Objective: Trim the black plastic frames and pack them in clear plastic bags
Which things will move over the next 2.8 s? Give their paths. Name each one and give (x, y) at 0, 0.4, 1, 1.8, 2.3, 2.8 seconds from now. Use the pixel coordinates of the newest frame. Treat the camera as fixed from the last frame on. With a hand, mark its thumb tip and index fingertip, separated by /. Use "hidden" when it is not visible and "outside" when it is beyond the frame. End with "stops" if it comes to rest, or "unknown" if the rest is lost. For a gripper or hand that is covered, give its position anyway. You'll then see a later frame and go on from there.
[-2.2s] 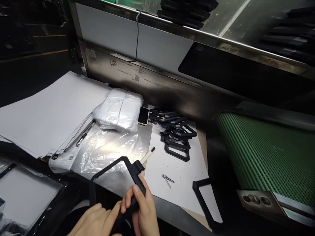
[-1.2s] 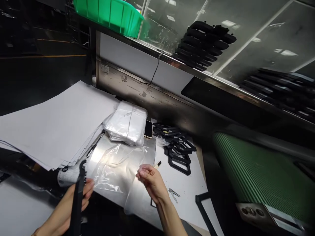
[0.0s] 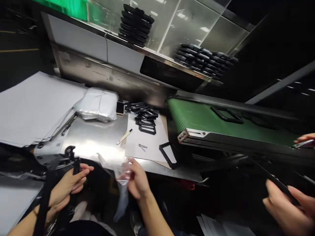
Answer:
black plastic frame: (55, 193) (53, 204) (50, 221) (73, 235) outside outside
clear plastic bag: (119, 184) (127, 180) (108, 187) (90, 184) (73, 197) outside
right hand: (124, 164)/(127, 164) (125, 152)/(128, 157) (97, 183)/(104, 177) (98, 166)/(96, 173) (75, 213)/(70, 217) (19, 225)/(21, 228)

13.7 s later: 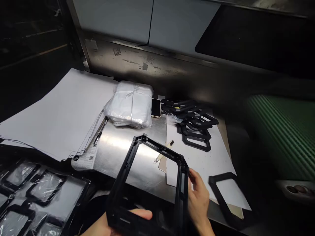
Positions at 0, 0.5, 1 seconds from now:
black plastic frame: (150, 187) (141, 181) (143, 188)
right hand: (185, 177)/(183, 171) (171, 167)/(167, 165) (171, 172)/(159, 172)

